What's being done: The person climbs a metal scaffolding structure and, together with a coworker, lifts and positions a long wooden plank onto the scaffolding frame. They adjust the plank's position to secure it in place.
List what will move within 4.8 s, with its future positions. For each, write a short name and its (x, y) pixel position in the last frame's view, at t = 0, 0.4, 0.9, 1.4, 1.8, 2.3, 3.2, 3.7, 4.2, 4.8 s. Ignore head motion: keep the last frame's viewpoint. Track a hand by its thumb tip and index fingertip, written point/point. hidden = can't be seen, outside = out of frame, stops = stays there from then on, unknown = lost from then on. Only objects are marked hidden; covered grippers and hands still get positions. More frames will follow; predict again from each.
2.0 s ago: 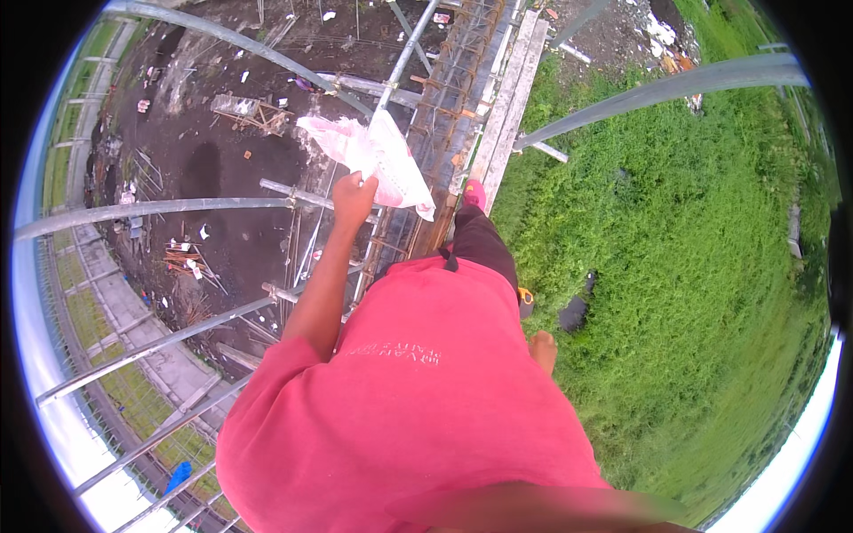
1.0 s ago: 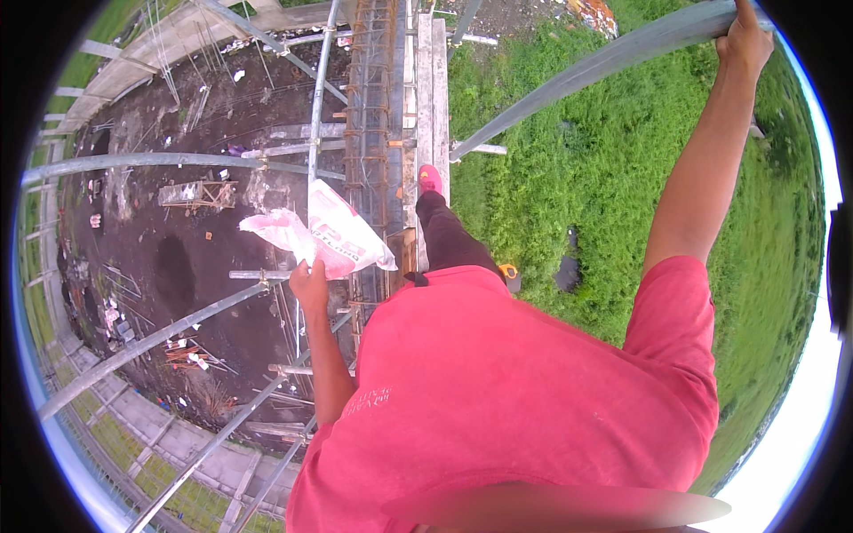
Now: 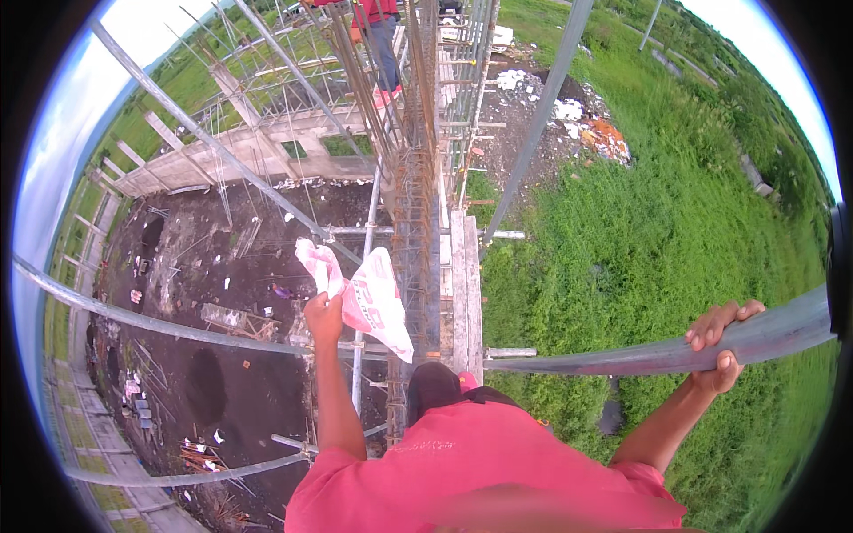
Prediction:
white and pink plastic sack: (363, 296) (385, 256) (393, 242) (395, 235) (396, 250) (401, 242) (393, 245) (384, 259) (389, 243) (389, 242)
left hand: (335, 298)/(329, 308) (372, 275)/(364, 286) (423, 283)/(415, 289) (429, 273)/(420, 278) (390, 275)/(380, 283) (397, 263)/(390, 263) (384, 244)/(372, 254) (377, 274)/(379, 292) (389, 270)/(391, 277) (387, 259)/(386, 265)
right hand: (723, 352)/(742, 310) (737, 362)/(752, 311) (741, 370)/(758, 320) (731, 371)/(753, 329) (735, 390)/(759, 326) (731, 391)/(756, 336) (781, 384)/(793, 398) (785, 379)/(786, 401) (755, 167)/(789, 192) (583, 42)/(602, 47)

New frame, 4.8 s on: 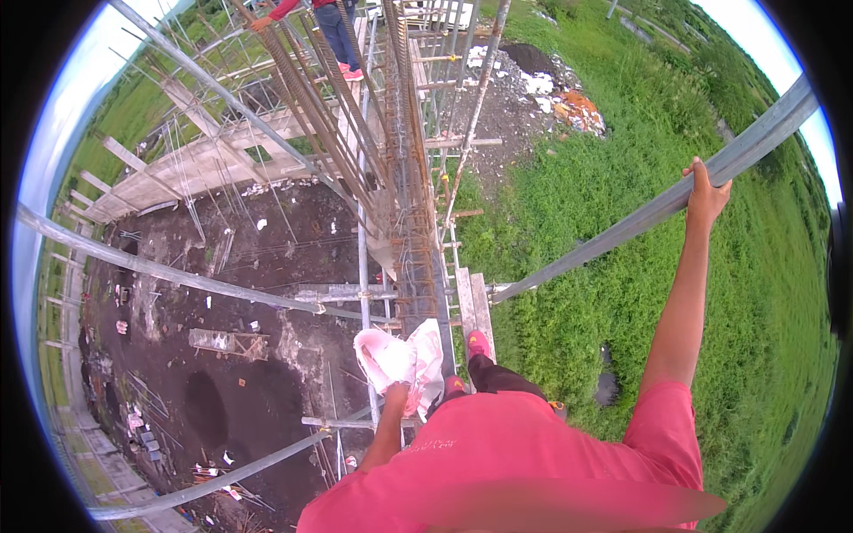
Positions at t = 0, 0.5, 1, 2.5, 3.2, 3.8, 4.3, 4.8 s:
white and pink plastic sack: (404, 361) (326, 182) outside (382, 172) stops
left hand: (404, 379)/(402, 379) (273, 150)/(289, 136) outside (372, 164)/(379, 182) (295, 194)/(282, 206) (290, 132)/(294, 140) (296, 125)/(302, 131) (306, 127)/(314, 135)
right hand: (696, 156)/(711, 159) (694, 155)/(706, 158) (698, 172)/(712, 175) (737, 189)/(733, 182) (753, 205)/(736, 184) (748, 201)/(731, 181) (743, 213)/(730, 187) (691, 123)/(702, 129)

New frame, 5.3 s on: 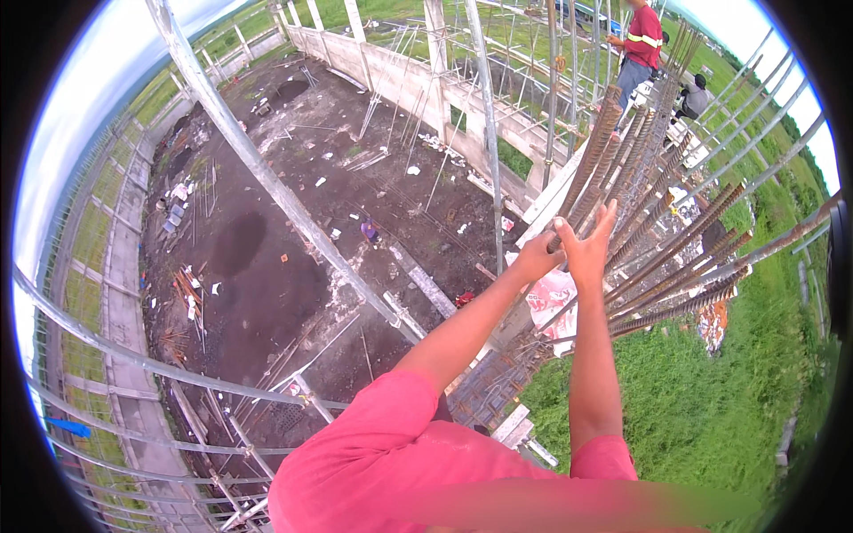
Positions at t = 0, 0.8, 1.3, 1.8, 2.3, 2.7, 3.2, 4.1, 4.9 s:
left hand: (562, 252)/(552, 242) (219, 106)/(220, 110) (213, 110)/(210, 121) (212, 112)/(207, 118) (213, 112)/(208, 119) (212, 121)/(193, 131) (200, 132)/(191, 140) (213, 136)/(211, 139) (276, 66)/(267, 72)
right hand: (562, 224)/(614, 200) (597, 216)/(600, 217) (604, 224)/(605, 225) (602, 223)/(604, 218) (528, 292)/(560, 300) (506, 218)/(511, 213) (585, 240)/(592, 243) (591, 245)/(595, 248) (558, 254)/(568, 263)

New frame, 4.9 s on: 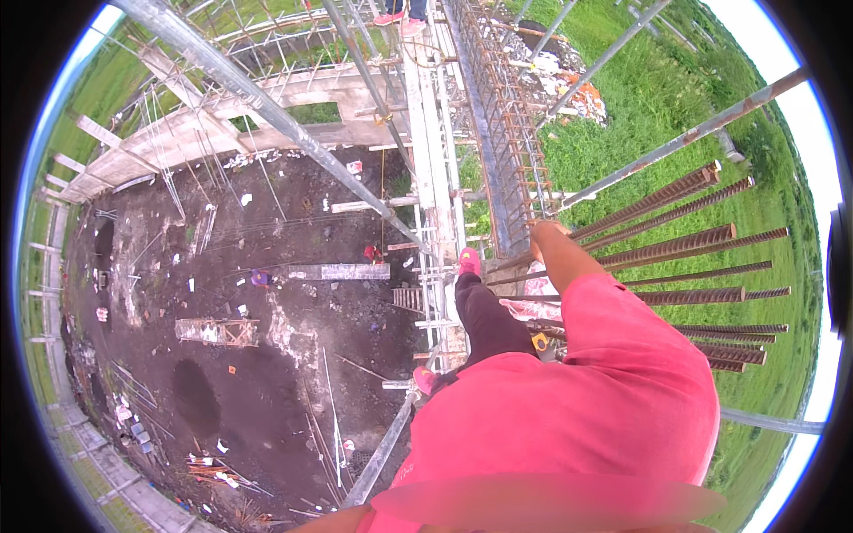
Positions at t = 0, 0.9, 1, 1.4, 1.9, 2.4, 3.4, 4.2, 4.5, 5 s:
left hand: outside (161, 46)/(148, 63) (145, 56)/(138, 74) (147, 65)/(139, 85) (156, 70)/(139, 86) (146, 100)/(144, 120) (172, 70)/(170, 95) outside outside outside
right hand: (542, 270)/(549, 262) (530, 253)/(546, 253) (531, 256)/(546, 258) (521, 275)/(529, 283) (521, 282)/(522, 291) (501, 95)/(507, 94) outside (510, 35)/(517, 39) (499, 56)/(503, 60) outside

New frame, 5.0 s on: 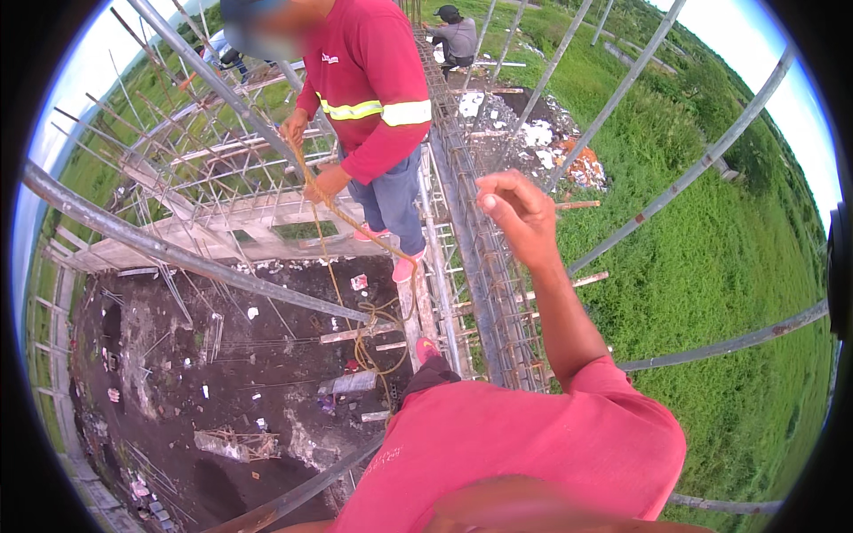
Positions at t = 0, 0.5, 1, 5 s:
yellow rope: (327, 247) (327, 247) (327, 247) (340, 207)
long gray plank: (350, 382) (350, 382) (350, 382) (288, 272)
left hand: outside outside outside (182, 279)/(182, 286)
right hand: (488, 203)/(483, 189) (703, 355)/(673, 211) (403, 175)/(365, 148) (326, 227)/(336, 227)

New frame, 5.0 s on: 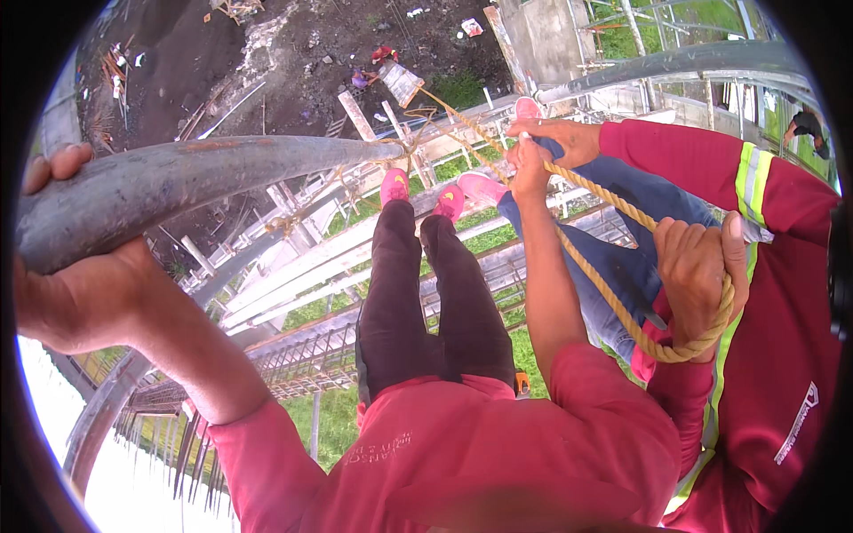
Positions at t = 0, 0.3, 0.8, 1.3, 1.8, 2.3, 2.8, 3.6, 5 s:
yellow rope: (566, 176) (606, 232) (606, 297) (591, 303) (603, 314) (570, 300) (557, 174) (531, 96) (568, 496)
long gray plank: (400, 83) (382, 110) (379, 137) (386, 141) (420, 137) (433, 131) (406, 112) (427, 72) (255, 521)
right hand: (523, 136)/(526, 160) (580, 192)/(578, 229) (588, 251)/(578, 290) (641, 395)/(609, 408) (667, 489)/(626, 494) (612, 426)/(593, 445) (444, 266)/(448, 248) (496, 82)/(513, 81) (555, 469)/(559, 483)

